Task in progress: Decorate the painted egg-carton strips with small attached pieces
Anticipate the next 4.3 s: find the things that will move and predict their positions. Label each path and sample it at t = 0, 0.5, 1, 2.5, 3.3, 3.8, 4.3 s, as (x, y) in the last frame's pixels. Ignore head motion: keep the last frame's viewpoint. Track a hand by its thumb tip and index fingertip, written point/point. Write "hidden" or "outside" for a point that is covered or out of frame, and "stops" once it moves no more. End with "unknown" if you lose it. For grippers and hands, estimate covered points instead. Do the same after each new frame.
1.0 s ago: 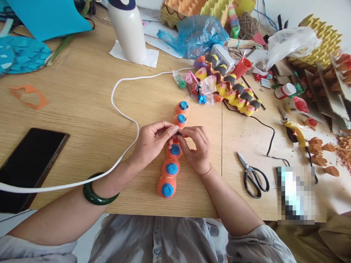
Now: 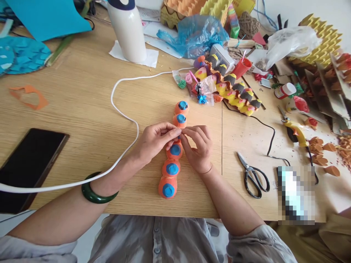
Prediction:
left hand: (183, 128)/(179, 137) (183, 127)/(179, 136) (183, 128)/(178, 134) (178, 128)/(181, 122) (182, 130)/(183, 128) (180, 130)/(182, 128) (180, 128)/(180, 126)
right hand: (181, 134)/(178, 132) (182, 133)/(179, 132) (181, 134)/(178, 134) (190, 126)/(184, 139) (183, 129)/(181, 134) (183, 127)/(181, 134) (179, 130)/(179, 137)

